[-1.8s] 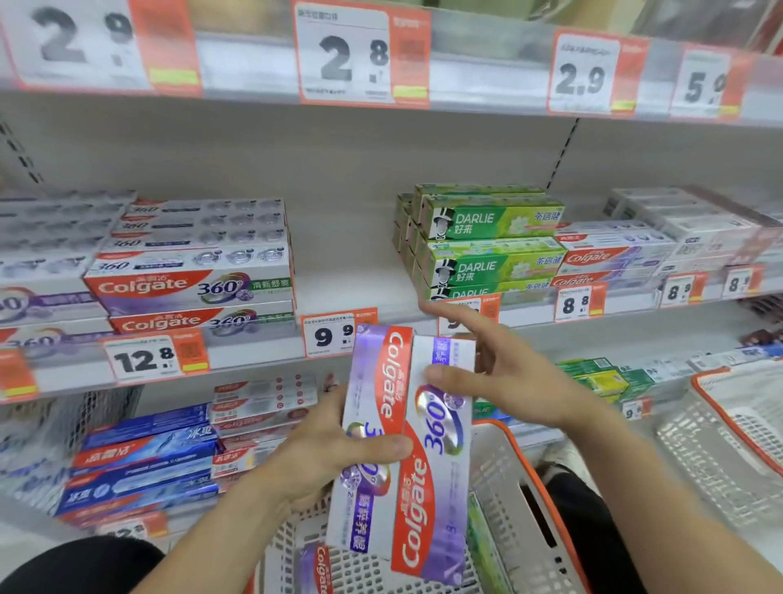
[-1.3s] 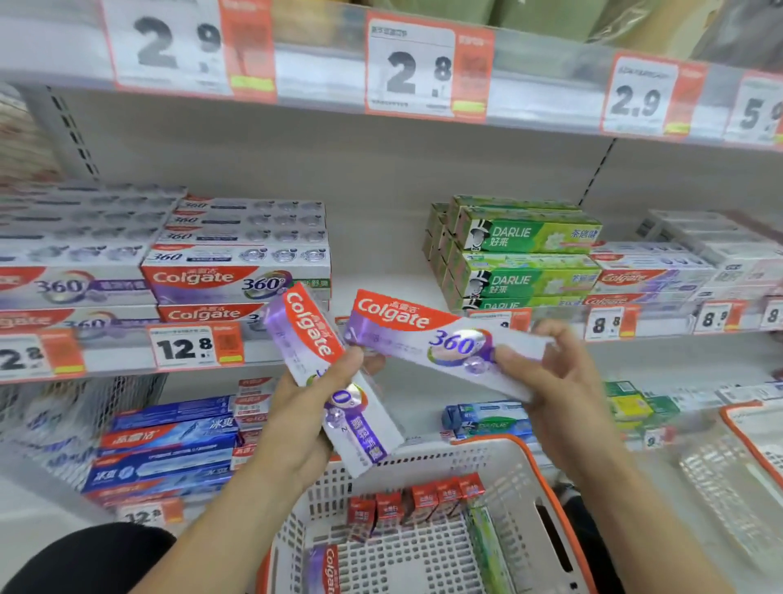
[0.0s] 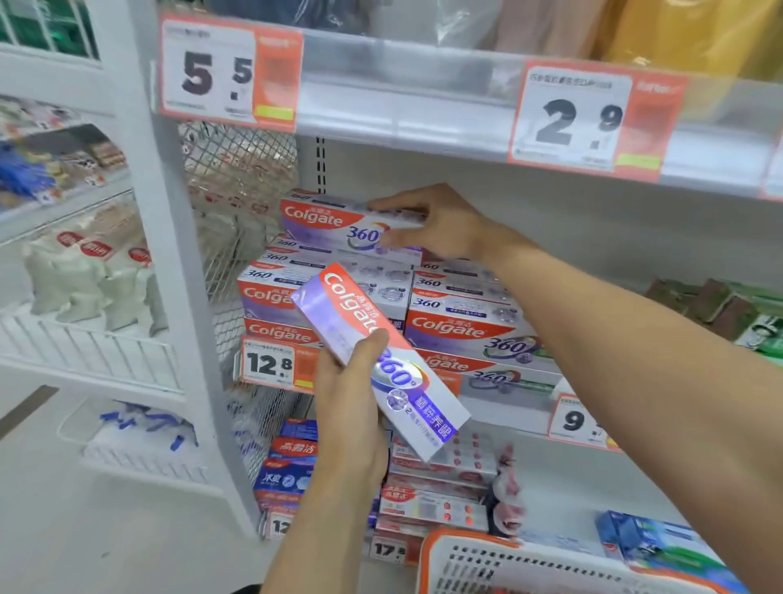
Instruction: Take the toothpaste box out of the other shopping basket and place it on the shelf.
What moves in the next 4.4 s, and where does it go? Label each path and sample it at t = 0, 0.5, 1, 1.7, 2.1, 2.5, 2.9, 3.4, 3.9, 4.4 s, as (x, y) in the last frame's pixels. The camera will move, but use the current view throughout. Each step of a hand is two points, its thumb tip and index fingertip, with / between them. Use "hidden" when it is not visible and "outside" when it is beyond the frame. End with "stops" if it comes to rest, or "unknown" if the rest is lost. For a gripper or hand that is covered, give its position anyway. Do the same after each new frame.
Colgate 360 toothpaste box with purple label: (351, 229) (344, 234) (330, 246) (329, 225) stops
Colgate 360 toothpaste box with purple label: (379, 361) (380, 357) (374, 358) (394, 343) (345, 260) (320, 261) stops
left hand: (382, 333)/(374, 327) (380, 329)/(371, 323) (373, 330)/(363, 326) (368, 315)/(357, 294) (319, 262)/(272, 235) (298, 262)/(248, 233) (297, 276)/(253, 232) (289, 290)/(234, 234) (293, 287)/(250, 254) (353, 320)/(344, 312)
right hand: (382, 243)/(372, 206) (380, 245)/(371, 211) (369, 266)/(362, 227) (467, 401)/(458, 344) (425, 284)/(423, 237) (389, 289)/(401, 238) (383, 300)/(382, 228) (376, 304)/(377, 233) (378, 302)/(381, 231) (478, 364)/(482, 344)

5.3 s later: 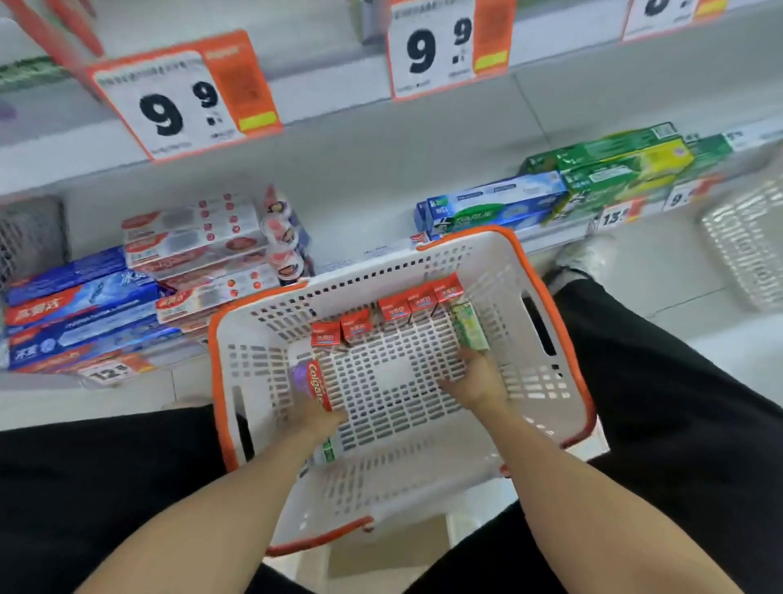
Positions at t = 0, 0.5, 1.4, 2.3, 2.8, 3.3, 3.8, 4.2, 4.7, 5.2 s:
Colgate 360 toothpaste box with green label: (316, 407) (350, 410) (366, 349) (332, 202) (276, 108) (266, 90) (266, 74) (162, 8) hidden outside
green Darlie toothpaste box: (471, 337) (471, 337) (449, 360) (427, 207) outside outside stops
left hand: (348, 415)/(332, 408) (371, 418)/(359, 420) (401, 369)/(390, 350) (415, 244)/(376, 188) (350, 121)/(331, 90) (340, 107)/(325, 67) (273, 56)/(285, 41) outside unknown
right hand: (438, 381)/(456, 359) (432, 376)/(432, 360) (442, 374)/(431, 363) (443, 247)/(438, 173) outside outside (342, 78)/(356, 31) (295, 195)/(343, 56) unknown

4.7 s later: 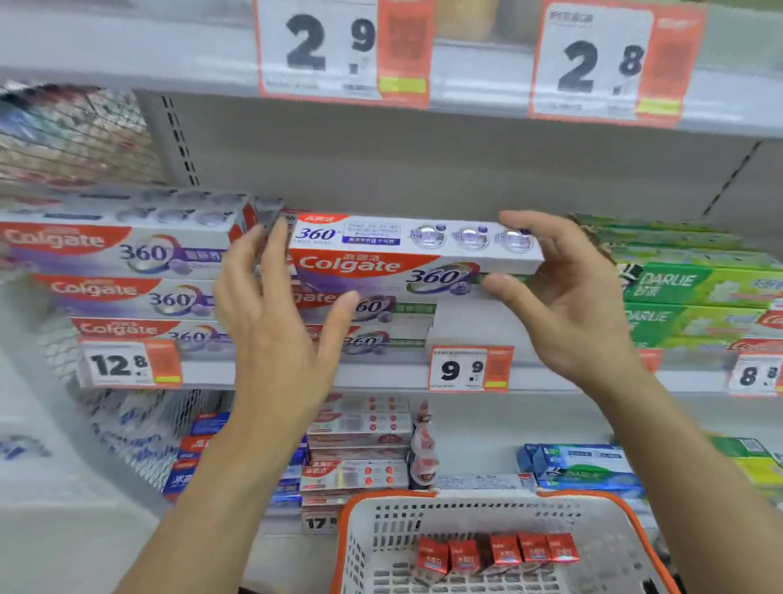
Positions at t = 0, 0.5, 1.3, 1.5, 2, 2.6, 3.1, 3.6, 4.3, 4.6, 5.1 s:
Colgate 360 toothpaste box with green label: (414, 255) (345, 250) stops
green Darlie toothpaste box: (700, 277) (700, 277) (700, 277) (700, 277) (700, 277) (700, 277) (700, 277) (655, 282) (663, 284) stops
left hand: (347, 288)/(284, 231) (245, 268)/(204, 205) (255, 277)/(204, 204) (255, 283)/(206, 206) (253, 279)/(212, 212) (247, 272)/(210, 210) (586, 321)/(580, 262) (627, 307)/(589, 247) (645, 308)/(603, 237) (647, 308)/(599, 238) (635, 315)/(592, 258)
right hand: (487, 277)/(502, 223) (405, 268)/(408, 219) (397, 291)/(429, 203) (386, 307)/(404, 256) (407, 282)/(413, 263) (412, 282)/(416, 263) (669, 298)/(693, 261) (705, 318)/(703, 242) (682, 327)/(644, 217) (674, 322)/(653, 224) (661, 312)/(664, 229)

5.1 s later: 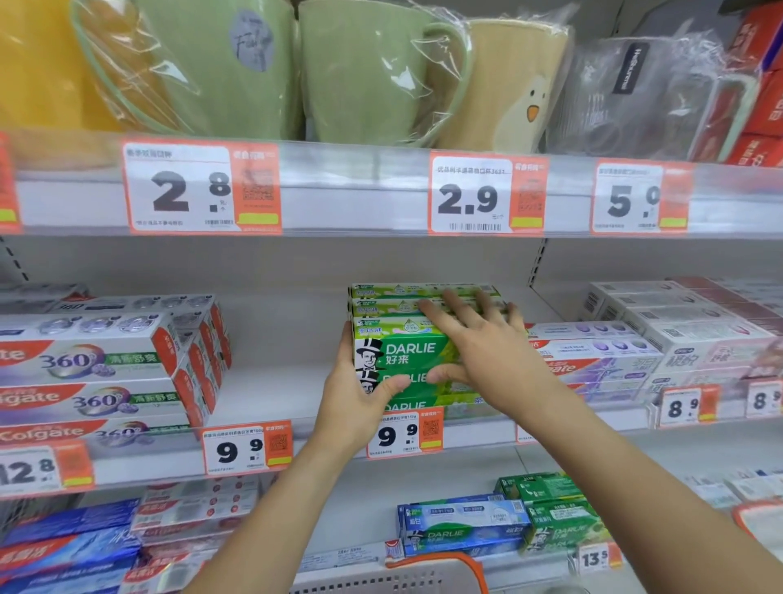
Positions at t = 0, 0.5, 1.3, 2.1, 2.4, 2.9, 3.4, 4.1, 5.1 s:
red Optic White toothpaste box: hidden hidden outside outside outside outside outside (271, 593) (298, 546)
red Optic White toothpaste box: hidden hidden outside outside outside outside outside (315, 583) (309, 440)
left hand: (406, 378)/(370, 325) (407, 386)/(373, 341) (359, 398)/(332, 368) outside outside (255, 532)/(266, 527) (283, 481)/(294, 501) (279, 467)/(319, 490) (316, 554)/(305, 441)
right hand: (420, 374)/(422, 295) (465, 375)/(480, 287) (540, 397)/(540, 385) outside outside (299, 580)/(295, 557) (323, 488)/(332, 507) (317, 473)/(314, 478) (312, 492)/(324, 419)

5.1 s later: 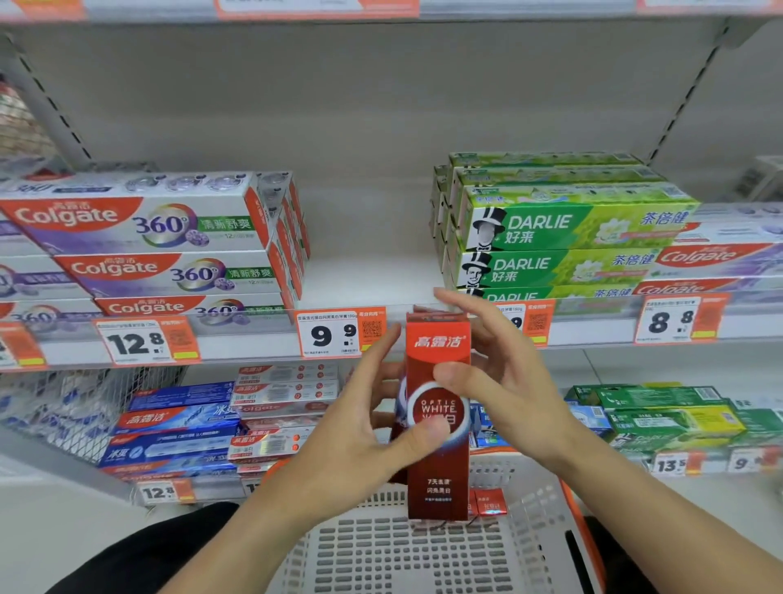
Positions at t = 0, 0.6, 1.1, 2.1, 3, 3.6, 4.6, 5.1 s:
red Optic White toothpaste box: (438, 419) (383, 393) (322, 203) (297, 253) stops
red Optic White toothpaste box: (437, 312) (382, 285) (354, 128) (289, 172) (296, 171) stops
red Optic White toothpaste box: (429, 508) (429, 508) (429, 508) (429, 508) (429, 508) (429, 510) (394, 254) (351, 249)
left hand: (452, 429)/(413, 323) (372, 382)/(360, 304) (278, 316)/(260, 277) (305, 311)/(212, 260) (335, 353)/(319, 329) (432, 534)/(422, 480) (382, 272)/(320, 169) (316, 226)/(309, 168)
right hand: (434, 371)/(434, 300) (387, 397)/(413, 301) (330, 226)/(400, 138) (297, 298)/(313, 215) (395, 355)/(388, 353) (488, 517)/(481, 500) (386, 300)/(387, 248) (356, 274)/(365, 236)

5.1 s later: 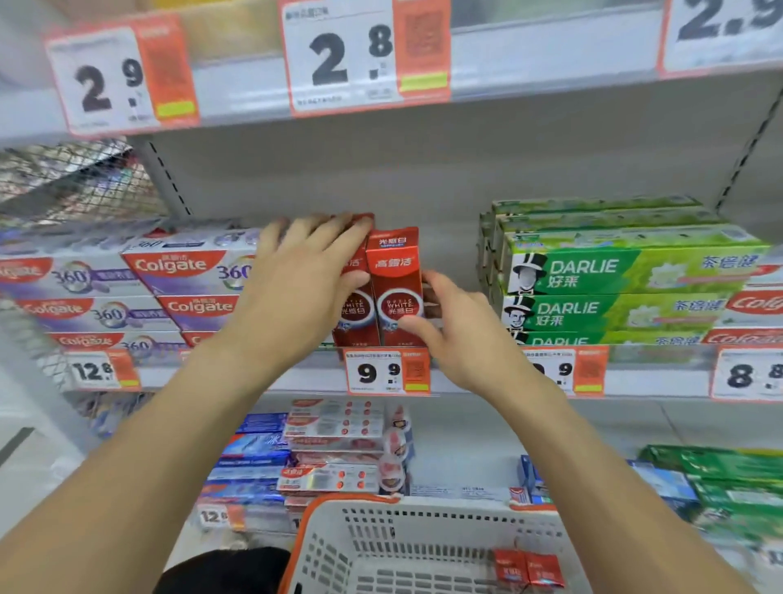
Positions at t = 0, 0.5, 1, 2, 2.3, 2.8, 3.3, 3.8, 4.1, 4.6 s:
red Optic White toothpaste box: (510, 568) (510, 568) (510, 568) outside outside (442, 537) (385, 415) (354, 413) (357, 410) (375, 406)
red Optic White toothpaste box: (543, 573) (543, 573) (543, 573) (551, 581) outside (541, 545) (475, 370) (447, 295) (442, 295) (428, 292)
left hand: (364, 271)/(361, 220) (370, 265)/(370, 223) (460, 375)/(466, 369) (506, 584)/(492, 568) (459, 510)/(474, 551) (528, 543)/(512, 481) (448, 405)/(422, 364) (418, 388)/(372, 356) (420, 383)/(375, 351) (381, 355)/(380, 331)
right hand: (400, 315)/(410, 279) (391, 322)/(406, 274) (509, 461)/(498, 454) outside/(548, 554) outside/(527, 570) (525, 424)/(529, 427) (485, 353)/(489, 278) (449, 301)/(455, 235) (444, 281)/(454, 225) (465, 296)/(465, 252)

